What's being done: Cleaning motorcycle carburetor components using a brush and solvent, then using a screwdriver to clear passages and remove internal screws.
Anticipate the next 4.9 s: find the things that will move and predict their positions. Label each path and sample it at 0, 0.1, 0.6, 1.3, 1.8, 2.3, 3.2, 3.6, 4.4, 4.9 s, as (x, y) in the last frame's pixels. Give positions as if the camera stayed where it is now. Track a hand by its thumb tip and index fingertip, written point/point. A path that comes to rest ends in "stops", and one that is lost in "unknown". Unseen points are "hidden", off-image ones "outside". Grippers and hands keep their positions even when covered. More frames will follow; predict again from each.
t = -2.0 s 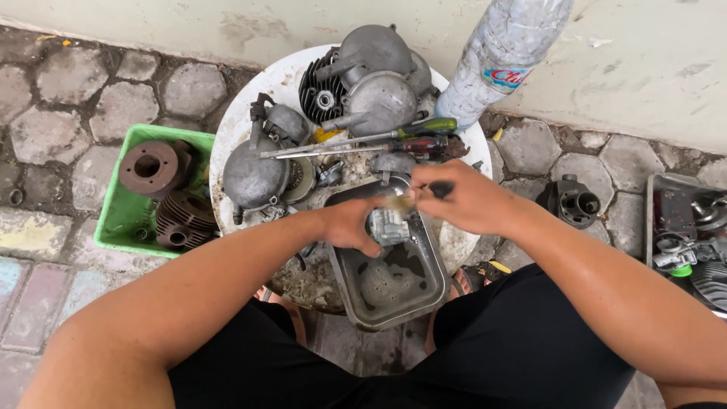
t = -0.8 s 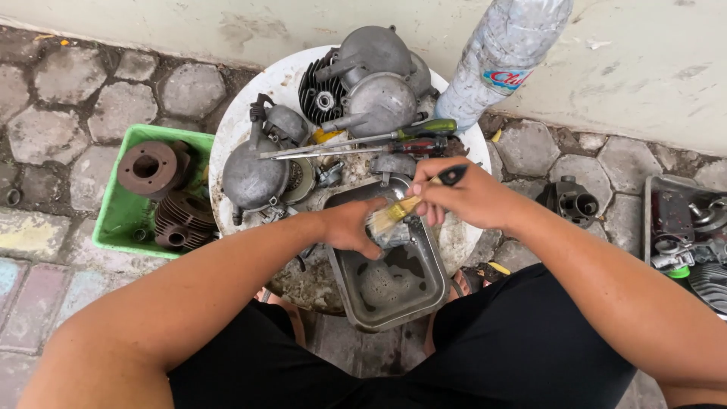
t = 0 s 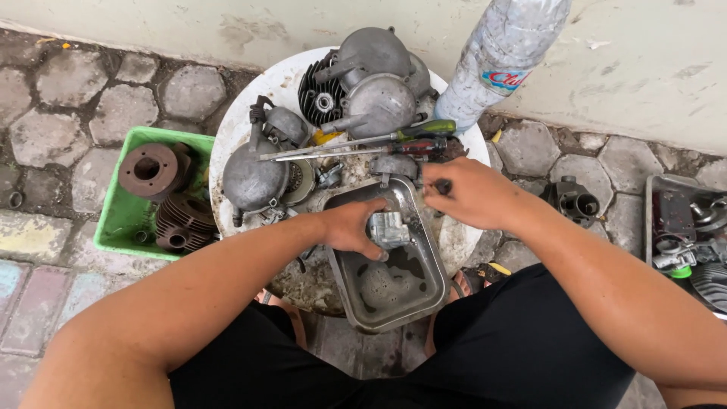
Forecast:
grey metal carburetor body: (389, 231) (390, 232) (388, 230) (393, 257) (393, 261) (388, 251) (358, 229) (368, 259) (373, 266) (372, 269)
paintbrush with black-tipped handle: (436, 191) (420, 199) (423, 191) (440, 196) (418, 188) (386, 205) (370, 218) (390, 217) stops
left hand: (388, 255)/(387, 202) (388, 255)/(385, 201) (399, 259)/(388, 200) (385, 274)/(395, 235) (382, 282)/(389, 230) (384, 233)/(394, 240) (356, 258)/(353, 204) (355, 283)/(362, 228) (359, 288)/(377, 230) (359, 290)/(375, 238)
right hand: (433, 193)/(427, 195) (425, 192)/(416, 202) (427, 189)/(424, 197) (437, 197)/(420, 201) (423, 191)/(422, 191) (411, 211)/(401, 204) (407, 236)/(400, 219) (355, 198)/(324, 179) (313, 183)/(322, 170) (320, 187)/(336, 176)

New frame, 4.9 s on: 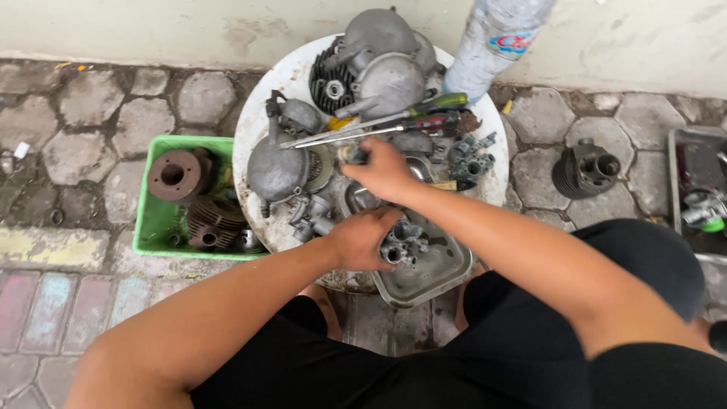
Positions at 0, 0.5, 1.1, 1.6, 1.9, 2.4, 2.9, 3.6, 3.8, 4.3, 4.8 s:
grey metal carburetor body: (401, 242) (410, 224) (414, 217) (416, 215) (416, 218) (410, 223) (407, 229) (398, 225) stops
paintbrush with black-tipped handle: (441, 185) (441, 185) (441, 185) (441, 185) (441, 185) (441, 185) (441, 185) (412, 156) (409, 153) (412, 165) (416, 171)
carburetor top cap with slide: (354, 155) (436, 178) (433, 188) (429, 188) (426, 194) (419, 206) (412, 211) (405, 208) stops
left hand: (391, 262)/(402, 212) (415, 250)/(411, 203) (426, 235)/(415, 192) (424, 232)/(414, 192) (425, 233)/(419, 193) (419, 241)/(417, 194) (405, 246)/(401, 202) (365, 194)/(369, 180) (369, 204)/(367, 196) (381, 196)/(379, 193) (376, 196)/(383, 187)
right hand: (345, 169)/(358, 157) (450, 184)/(425, 157) (449, 194)/(422, 177) (435, 195)/(416, 183) (433, 203)/(415, 185) (438, 215)/(424, 200) (428, 220)/(423, 206) (429, 180)/(420, 172) (432, 170)/(420, 160) (432, 180)/(421, 166) (429, 189)/(418, 178)

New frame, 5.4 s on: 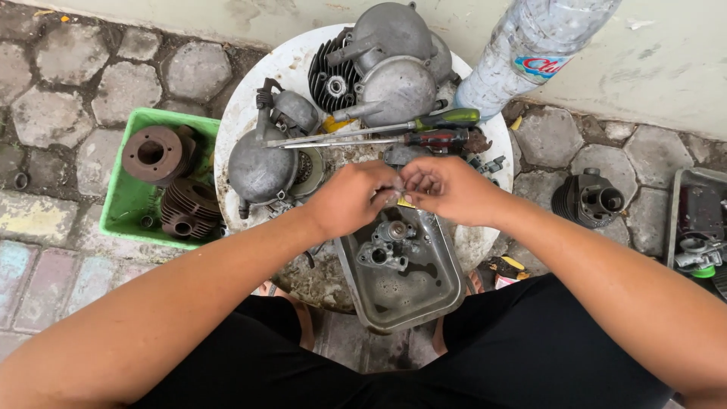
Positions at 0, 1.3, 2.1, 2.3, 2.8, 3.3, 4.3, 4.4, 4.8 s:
tiny metal screw: (402, 191) (402, 218) (390, 221) (386, 222) (377, 223) hidden hidden hidden hidden
left hand: (392, 193)/(398, 188) (366, 226)/(362, 215) (360, 231)/(361, 219) (360, 228)/(361, 220) (358, 225)/(362, 217) (356, 220)/(353, 218) (352, 223)/(365, 205) stops
right hand: (406, 202)/(401, 188) (410, 217)/(407, 220) (415, 226)/(414, 230) (398, 231)/(387, 232) (384, 230)/(375, 212) (395, 246)/(381, 233) (392, 250)/(377, 248) (390, 251)/(377, 247) (383, 254)/(377, 251)

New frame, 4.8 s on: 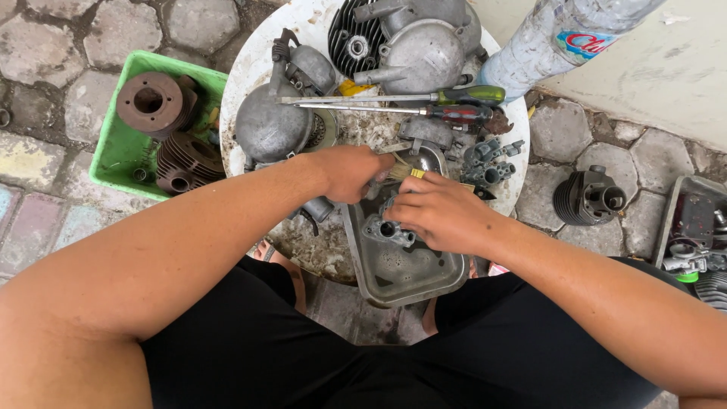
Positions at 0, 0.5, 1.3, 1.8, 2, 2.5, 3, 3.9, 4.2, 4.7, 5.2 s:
left hand: (364, 191)/(382, 175) (363, 190)/(381, 176) (361, 189)/(379, 175) (371, 190)/(382, 174) (393, 193)/(401, 173) (406, 193)/(413, 163) (376, 210)/(392, 193) (375, 214)/(379, 201) (370, 214)/(369, 208) (379, 216)/(368, 199) (378, 219)/(370, 204)
right hand: (398, 225)/(393, 222) (400, 224)/(390, 222) (405, 223)/(386, 225) (403, 219)/(377, 214) (415, 192)/(406, 178) (423, 190)/(414, 186) (411, 204)/(411, 203) (411, 213)/(398, 207) (398, 212)/(389, 205) (390, 211)/(385, 206) (385, 212)/(384, 210)

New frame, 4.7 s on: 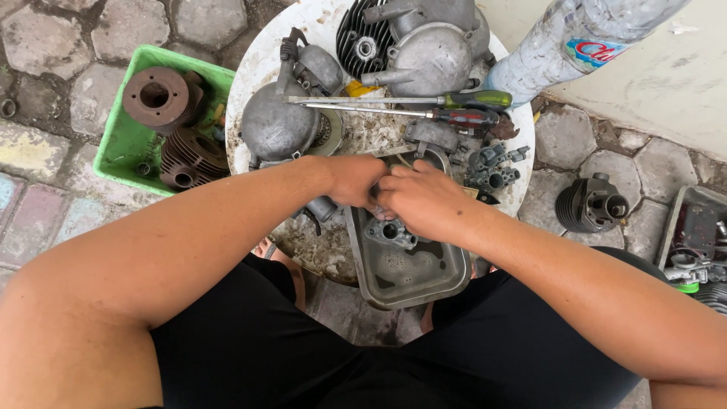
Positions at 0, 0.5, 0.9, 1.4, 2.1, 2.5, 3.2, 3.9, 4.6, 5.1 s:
left hand: (383, 219)/(373, 201) (382, 221)/(375, 206) (383, 219)/(378, 203) (379, 215)/(385, 203) (384, 219)/(386, 203) (384, 218)/(386, 204) (394, 209)/(393, 207) (394, 207)/(398, 203) (394, 209)/(393, 203) (393, 209)/(388, 201)
right hand: (395, 213)/(390, 209) (390, 215)/(389, 213) (401, 222)/(389, 206) (418, 226)/(411, 203) (417, 225)/(413, 204) (417, 224)/(410, 205) stops

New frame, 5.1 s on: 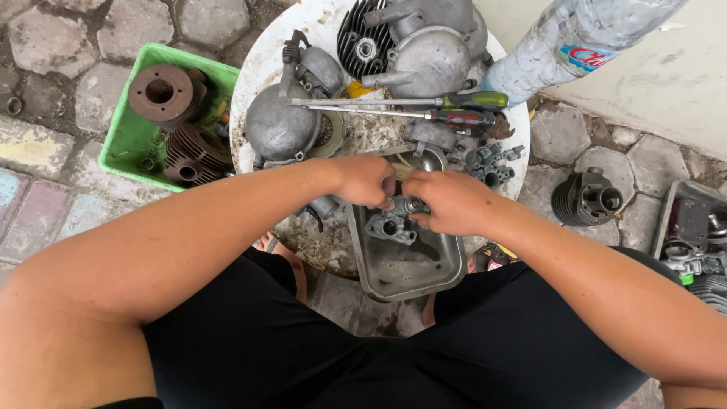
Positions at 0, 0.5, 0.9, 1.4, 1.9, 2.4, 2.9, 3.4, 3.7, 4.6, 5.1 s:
left hand: (392, 206)/(388, 198) (390, 212)/(387, 207) (379, 213)/(386, 203) (385, 214)/(385, 204) stops
right hand: (414, 219)/(406, 199) (414, 221)/(408, 197) (413, 218)/(409, 195) (421, 220)/(409, 191) (425, 221)/(417, 200) (423, 221)/(424, 204) (414, 225)/(408, 198) stops

